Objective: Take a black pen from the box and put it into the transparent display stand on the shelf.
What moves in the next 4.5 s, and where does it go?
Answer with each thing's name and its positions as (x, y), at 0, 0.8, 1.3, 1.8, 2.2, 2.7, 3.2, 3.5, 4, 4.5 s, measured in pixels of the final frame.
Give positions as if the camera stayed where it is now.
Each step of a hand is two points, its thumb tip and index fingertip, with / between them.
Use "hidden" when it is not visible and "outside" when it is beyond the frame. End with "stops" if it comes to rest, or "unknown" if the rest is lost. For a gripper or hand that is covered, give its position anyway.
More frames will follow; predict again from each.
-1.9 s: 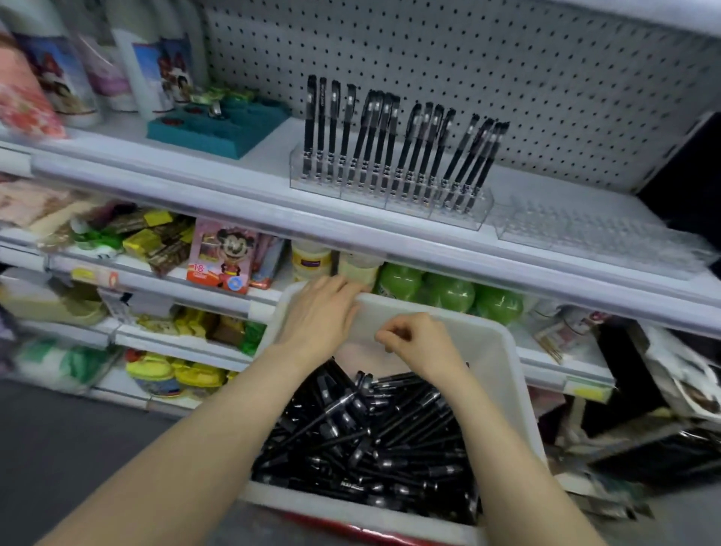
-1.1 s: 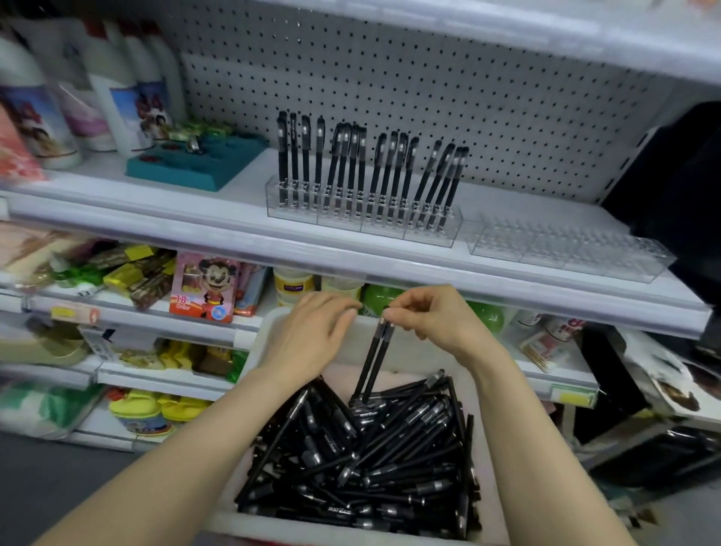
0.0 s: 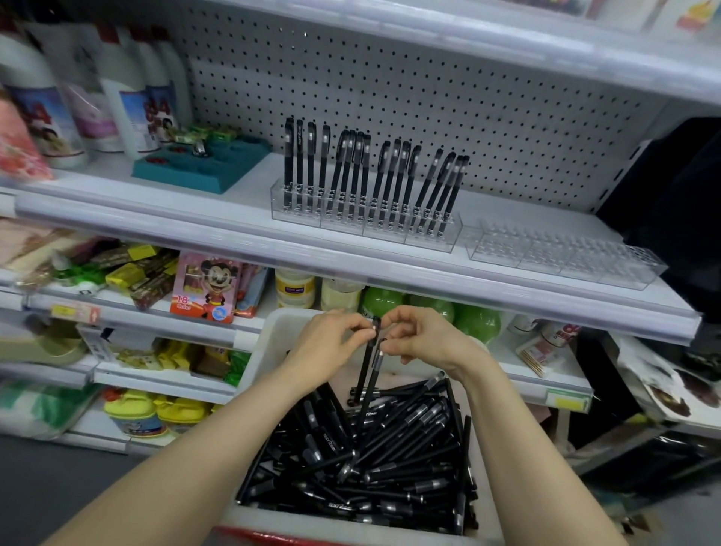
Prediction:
black pen: (371, 385) (370, 235) (311, 135) (300, 168) stops
black pen: (365, 362) (369, 360) (369, 360) (369, 360) (369, 360) (367, 363) (357, 358) (365, 220) (322, 134) (310, 168)
left hand: (376, 329)/(375, 331) (327, 255)/(332, 245) (267, 209)/(282, 185) (265, 211)/(282, 187) (300, 251)/(311, 232) (328, 327)/(332, 311) (326, 326)/(337, 308) (292, 246)/(308, 217) (268, 213)/(285, 183) (270, 214)/(285, 186)
right hand: (382, 350)/(378, 331) (376, 226)/(373, 223) (310, 129)/(314, 128) (298, 170)/(303, 176) (353, 210)/(351, 211) (369, 323)/(376, 312) (350, 350)/(354, 347) (370, 202)/(370, 212) (322, 117)/(328, 118) (308, 160)/(312, 169)

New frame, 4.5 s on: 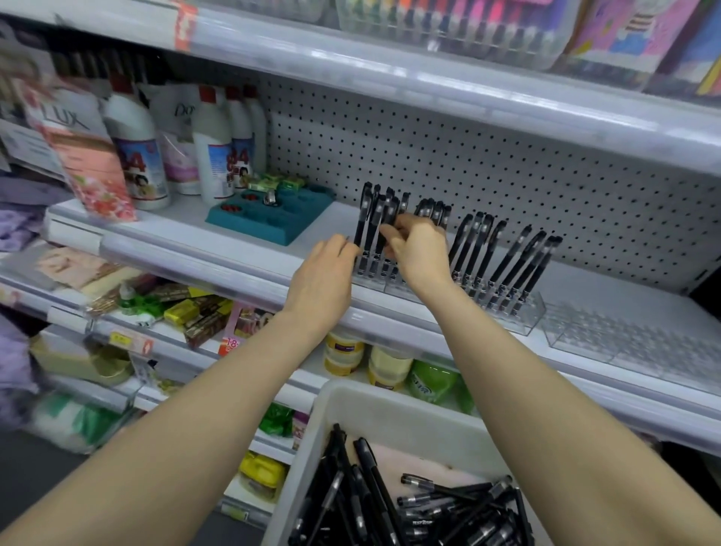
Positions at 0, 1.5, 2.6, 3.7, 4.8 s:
black pen: hidden (415, 474) (406, 216) (409, 237) (409, 237)
left hand: (336, 276)/(354, 249) (387, 391)/(390, 380) (340, 287)/(371, 250) (360, 292)/(375, 251) (385, 401)/(408, 379)
right hand: (381, 226)/(383, 232) (409, 478)/(405, 457) (404, 218)/(405, 217) (409, 256)/(407, 258) (443, 444)/(446, 448)

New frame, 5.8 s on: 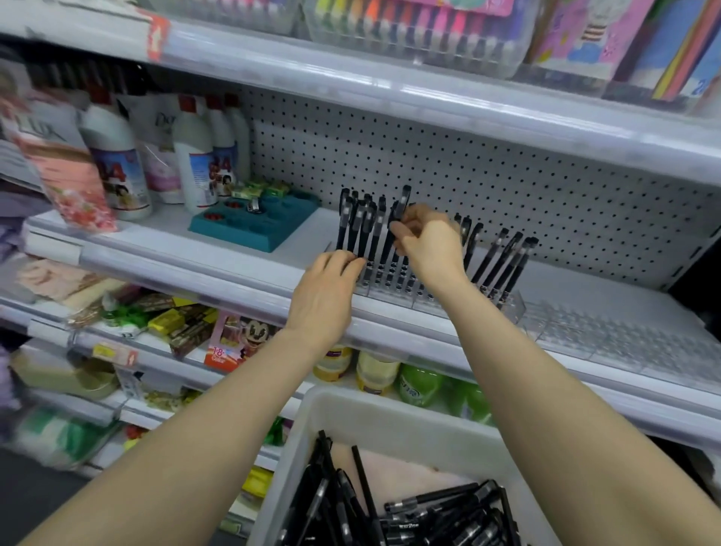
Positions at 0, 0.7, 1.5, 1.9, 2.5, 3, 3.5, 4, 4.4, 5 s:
black pen: (394, 225) (389, 236) (390, 249) (390, 249) (390, 249) (390, 249) hidden hidden hidden hidden
black pen: (364, 482) (364, 482) (364, 482) (366, 492) (420, 427) (444, 320) (422, 215) (400, 242) (401, 250) (401, 250)
left hand: (335, 295)/(357, 259) (335, 291)/(360, 254) (367, 379)/(376, 367) (364, 393)/(362, 400) (400, 426)/(407, 411) (410, 345)/(414, 332) (348, 287)/(360, 256) (342, 289)/(360, 259) (363, 309)/(374, 276) (396, 414)/(392, 403)
right hand: (393, 223)/(397, 226) (392, 239)/(397, 238) (416, 380)/(412, 384) (367, 494)/(357, 490) (432, 429)/(434, 417) (440, 325)/(437, 318) (413, 221)/(421, 219) (393, 250)/(399, 251) (410, 272)/(412, 267) (438, 486)/(433, 488)

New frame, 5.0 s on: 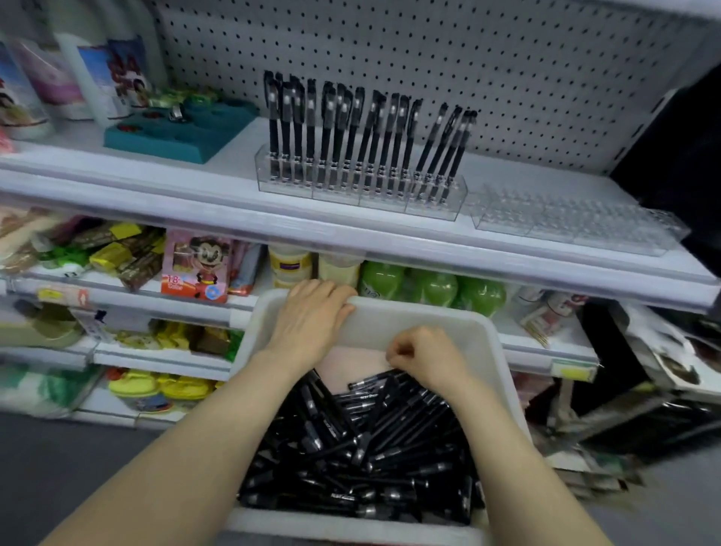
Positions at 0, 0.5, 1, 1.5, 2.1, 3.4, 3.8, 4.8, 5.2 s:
black pen: (377, 378) (377, 387) (409, 234) (373, 102) (351, 138) (364, 143) (364, 143) hidden hidden
black pen: hidden hidden (401, 361) (401, 361) (401, 361) (379, 358) (383, 304) (382, 102) (362, 141)
left hand: (349, 304)/(347, 298) (350, 303)/(348, 294) (339, 227)/(347, 200) (304, 192)/(317, 157) (302, 196)/(319, 160) (349, 305)/(351, 285) (376, 294)/(360, 306) (320, 196)/(332, 161) (312, 201)/(333, 163)
right hand: (394, 361)/(390, 363) (375, 389)/(375, 383) (413, 220)/(415, 225) (379, 90)/(379, 94) (351, 133)/(353, 137) (391, 357)/(377, 355) (381, 306)/(382, 305) (383, 101)/(385, 100) (363, 143)/(368, 142)

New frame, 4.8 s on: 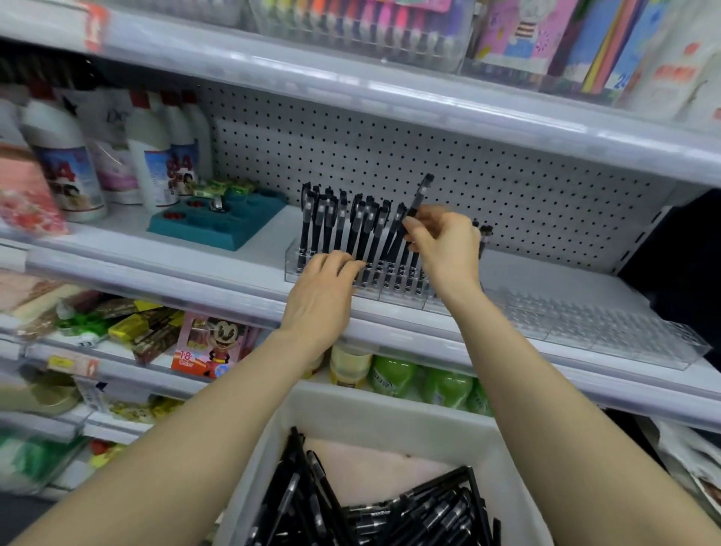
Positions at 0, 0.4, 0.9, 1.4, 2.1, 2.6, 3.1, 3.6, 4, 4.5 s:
black pen: (408, 217) (386, 244) (386, 250) (386, 250) (386, 250) (386, 250) hidden hidden hidden hidden
black pen: hidden hidden hidden hidden (403, 485) (423, 385) (431, 223) (400, 250) stops
left hand: (344, 291)/(358, 260) (335, 295)/(358, 262) (337, 300)/(358, 260) (359, 406)/(362, 391) (358, 404)/(361, 391) (363, 376)/(376, 341) (351, 294)/(363, 259) (351, 296)/(362, 266) (350, 296)/(363, 263) (368, 401)/(369, 376)
right hand: (409, 216)/(411, 214) (387, 246)/(391, 244) (401, 260)/(401, 251) (410, 458)/(405, 454) (402, 486)/(404, 484) (421, 370)/(416, 366) (435, 216)/(436, 213) (398, 243)/(402, 242) (399, 248)/(405, 244) (401, 380)/(396, 380)

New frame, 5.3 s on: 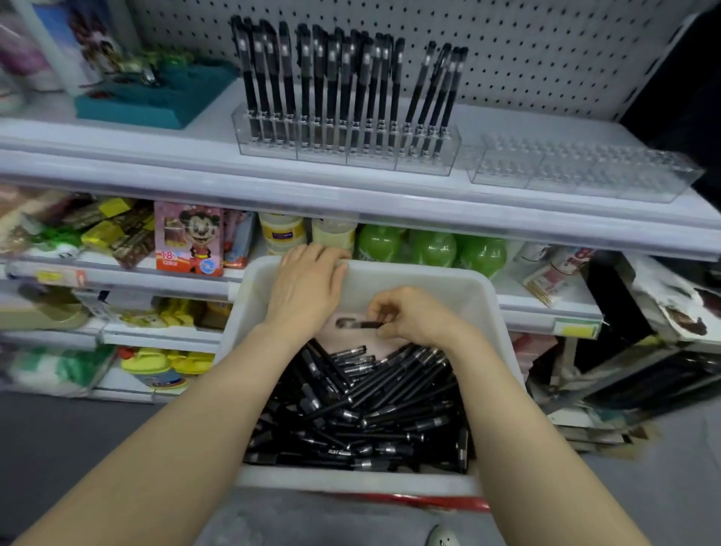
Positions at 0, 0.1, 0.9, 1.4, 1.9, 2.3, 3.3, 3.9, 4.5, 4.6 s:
black pen: (370, 324) (381, 290) (410, 48) (395, 94) (395, 93) (397, 92) (396, 101) (396, 101) hidden hidden
black pen: hidden hidden hidden hidden hidden hidden hidden (376, 322) (414, 105) (425, 58)
left hand: (340, 264)/(342, 257) (333, 252)/(337, 241) (333, 167)/(336, 121) (333, 166)/(334, 124) (332, 167)/(335, 124) (331, 169)/(336, 121) (331, 276)/(337, 258) (332, 273)/(340, 256) (326, 161)/(344, 117) (329, 156)/(343, 105)
right hand: (382, 338)/(373, 327) (383, 317)/(379, 306) (405, 60)/(402, 65) (368, 114)/(374, 118) (372, 105)/(378, 111) (371, 106)/(377, 117) (388, 348)/(397, 349) (374, 329)/(373, 330) (427, 78)/(418, 88) (438, 35)/(431, 53)

